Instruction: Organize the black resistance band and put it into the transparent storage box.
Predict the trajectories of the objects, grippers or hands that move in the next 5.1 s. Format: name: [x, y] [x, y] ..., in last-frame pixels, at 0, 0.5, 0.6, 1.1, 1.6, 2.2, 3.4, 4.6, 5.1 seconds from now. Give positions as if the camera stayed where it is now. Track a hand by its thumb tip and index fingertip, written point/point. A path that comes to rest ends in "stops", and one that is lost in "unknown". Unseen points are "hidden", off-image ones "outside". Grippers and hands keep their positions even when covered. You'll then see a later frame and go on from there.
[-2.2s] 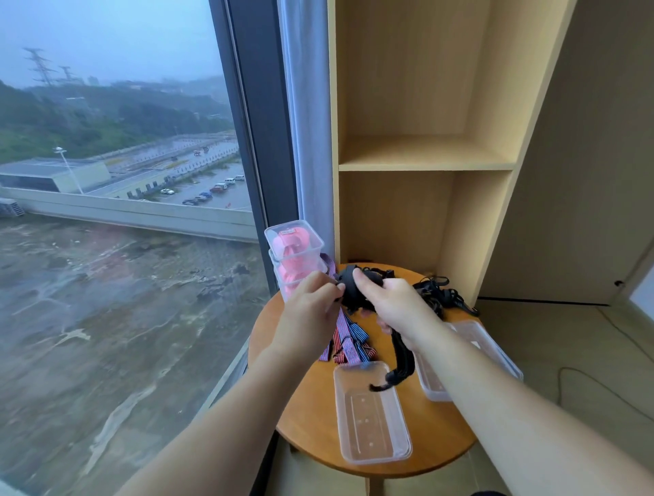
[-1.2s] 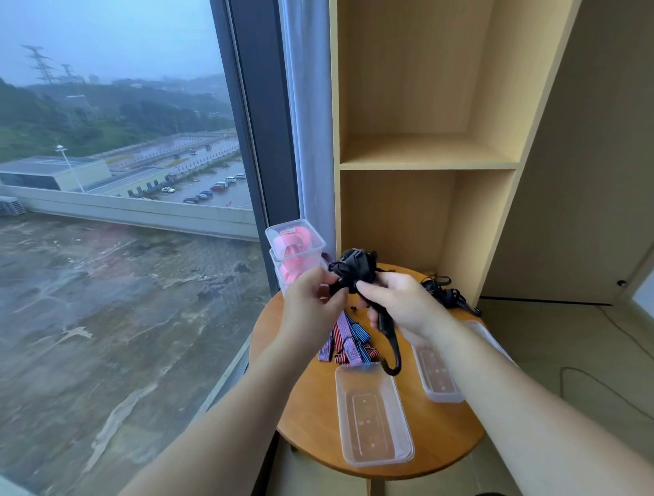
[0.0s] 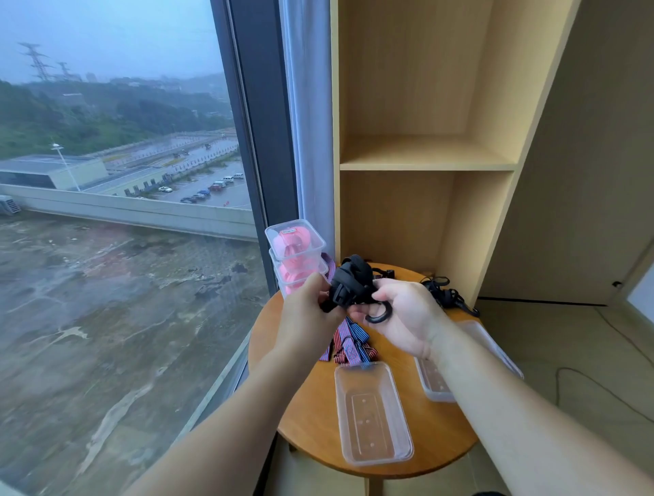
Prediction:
black elastic strap with hooks: [353, 283] [341, 281] [348, 289] [346, 291] [348, 278] [364, 326] [362, 396] [368, 389] [365, 394]
left hand: [338, 309]/[330, 302] [334, 307]/[319, 303] [338, 313]/[323, 308] [337, 315]/[325, 301] [337, 306]/[334, 287] [360, 362]/[344, 346] [344, 397]/[354, 390] [384, 405]/[392, 397] [352, 366]/[361, 357]
right hand: [370, 300]/[345, 290] [368, 312]/[362, 290] [370, 300]/[368, 295] [379, 275]/[374, 295] [369, 273]/[366, 268] [377, 315]/[375, 320] [372, 387]/[367, 373] [474, 399]/[467, 397] [425, 333]/[417, 331]

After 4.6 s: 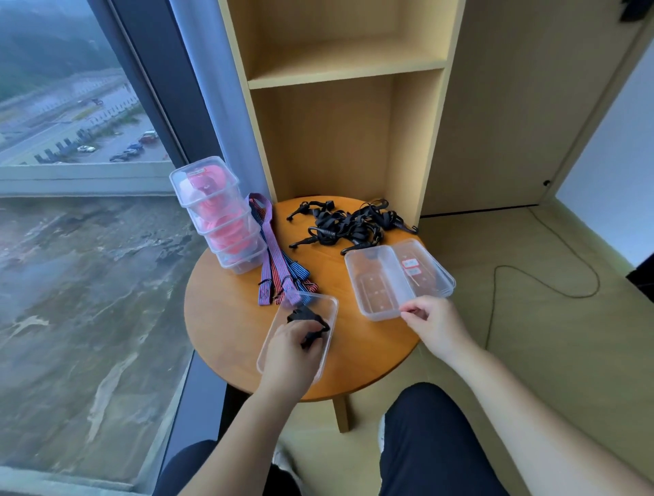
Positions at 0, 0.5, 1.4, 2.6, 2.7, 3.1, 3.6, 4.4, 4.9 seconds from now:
black elastic strap with hooks: [347, 226] [347, 226] [324, 215] [291, 140] [279, 128] [246, 106] [230, 63] [257, 81] [278, 124]
left hand: [319, 337]/[326, 328] [285, 306]/[294, 296] [311, 226]/[312, 217] [217, 54]/[229, 62] [196, 21]/[209, 32] outside outside [190, 24]/[190, 42] [223, 85]/[230, 93]
right hand: [405, 314]/[399, 313] [358, 259]/[351, 259] [328, 214]/[328, 219] [298, 152]/[295, 159] [287, 146]/[287, 147] [251, 129]/[261, 128] [240, 88]/[240, 97] [261, 113]/[265, 114] [297, 143]/[298, 149]

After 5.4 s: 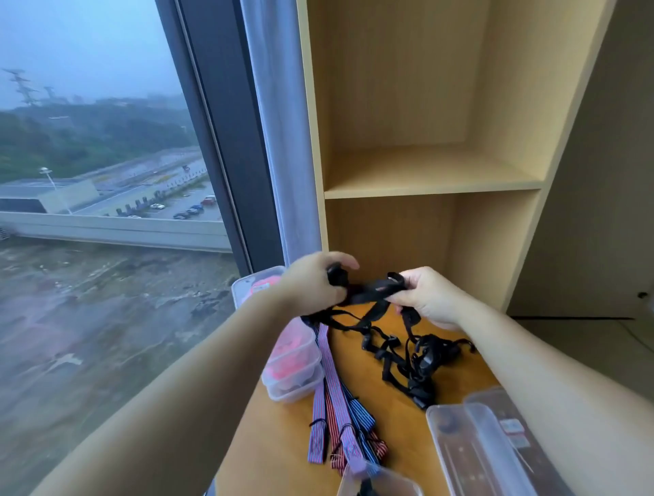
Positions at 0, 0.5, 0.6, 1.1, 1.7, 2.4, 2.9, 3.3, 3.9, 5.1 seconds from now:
black elastic strap with hooks: [370, 295] [369, 309] [366, 297] [367, 285] [372, 283] [378, 316] outside [390, 493] [422, 326] [493, 362]
left hand: [345, 290]/[361, 268] [372, 324]/[365, 323] [359, 307]/[358, 308] [361, 273]/[366, 276] [365, 273]/[370, 276] [333, 251]/[314, 293] [307, 282]/[317, 305] [276, 302]/[295, 320] [271, 198]/[307, 238] [378, 213]/[396, 190]
right hand: [384, 298]/[379, 299] [379, 293]/[366, 291] [380, 298]/[367, 290] [394, 332]/[390, 324] [419, 335]/[409, 332] [423, 335]/[411, 309] outside/[377, 357] [323, 462]/[330, 451] [378, 233]/[382, 254] [413, 96]/[406, 185]

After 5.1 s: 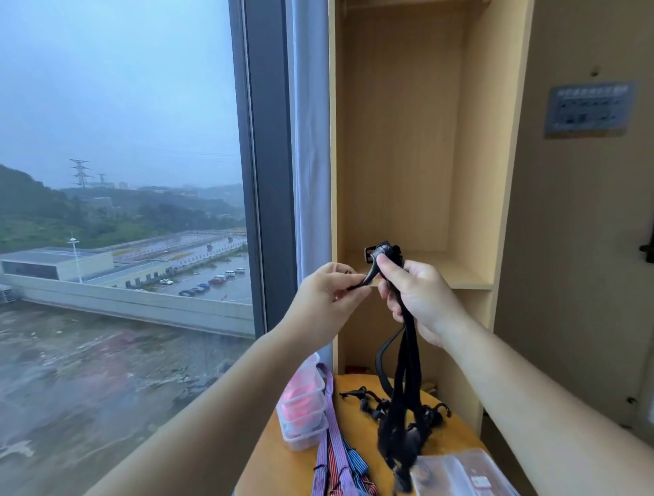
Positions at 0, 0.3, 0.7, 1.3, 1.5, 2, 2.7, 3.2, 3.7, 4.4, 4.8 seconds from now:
black elastic strap with hooks: [407, 343] [416, 348] [387, 342] [405, 363] [394, 355] [405, 367] [399, 359] [384, 355] [389, 351] [381, 346] [378, 346]
left hand: [367, 287]/[374, 280] [369, 294]/[373, 278] [350, 302]/[357, 309] [361, 316]/[363, 317] [363, 318]/[356, 317] [370, 331]/[362, 334] [359, 336]/[345, 313] [347, 337]/[347, 338] [359, 338]/[358, 341] [358, 334]/[360, 345] [354, 343]/[333, 330]
right hand: [378, 253]/[377, 279] [380, 258]/[382, 281] [366, 271]/[364, 286] [374, 285]/[376, 300] [374, 285]/[366, 302] [374, 289]/[374, 314] [364, 300]/[363, 324] [359, 296]/[356, 318] [361, 300]/[358, 325] [363, 302]/[360, 330] [358, 309]/[353, 343]

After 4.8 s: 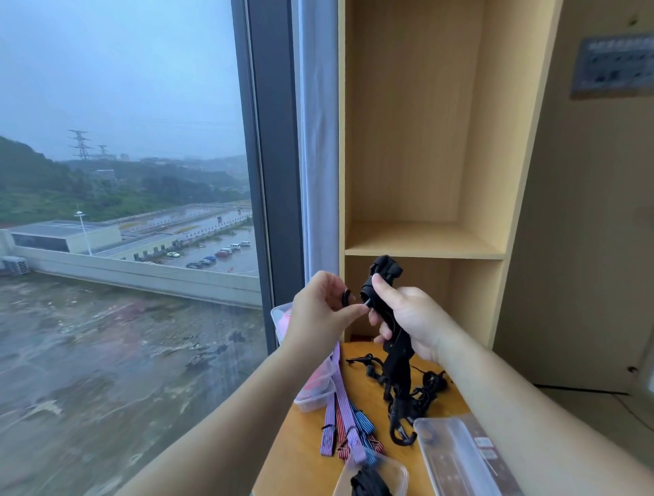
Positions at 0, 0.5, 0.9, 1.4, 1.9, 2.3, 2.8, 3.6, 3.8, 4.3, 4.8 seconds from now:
black elastic strap with hooks: [390, 312] [386, 318] [398, 304] [379, 297] [371, 288] [370, 285] [385, 294] [380, 297] [373, 295] [383, 290] [373, 294]
left hand: [365, 309]/[344, 296] [351, 302]/[342, 303] [364, 302]/[368, 309] [368, 307]/[361, 308] [357, 302]/[338, 307] [362, 302]/[339, 308] [355, 315]/[359, 301] [359, 314]/[356, 305] [348, 307]/[346, 312] [367, 306]/[374, 305] [371, 315]/[360, 311]
right hand: [370, 274]/[364, 309] [365, 269]/[361, 294] [383, 272]/[377, 290] [361, 319]/[356, 310] [368, 307]/[361, 298] [359, 274]/[361, 298] [374, 270]/[375, 291] [371, 283]/[357, 301] [362, 301]/[360, 313] [376, 280]/[363, 296] [377, 288]/[370, 309]

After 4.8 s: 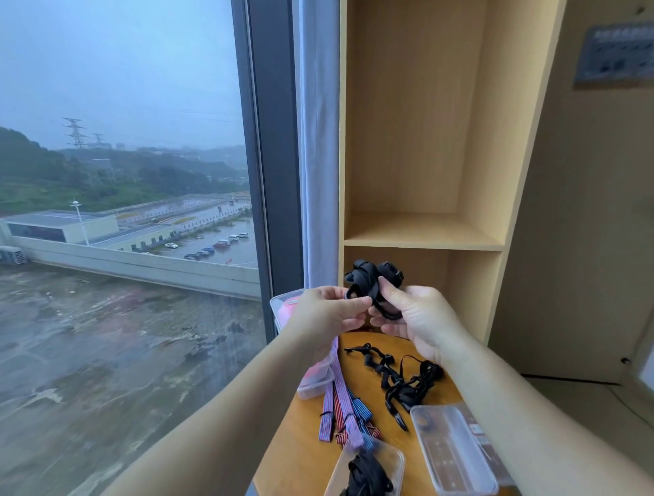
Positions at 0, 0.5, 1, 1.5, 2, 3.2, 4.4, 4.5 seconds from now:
black elastic strap with hooks: [373, 283] [362, 283] [362, 288] [374, 288] [372, 304] [363, 483] [367, 473] [368, 471]
left hand: [371, 303]/[360, 300] [357, 302]/[352, 308] [350, 307]/[362, 296] [361, 311]/[372, 304] [354, 326]/[367, 328] outside/[342, 492] outside outside/[367, 495]
right hand: [378, 277]/[370, 298] [370, 283]/[380, 307] [368, 313]/[370, 301] [368, 313]/[363, 302] [372, 344]/[356, 329] [379, 495]/[368, 471] outside outside/[381, 493]

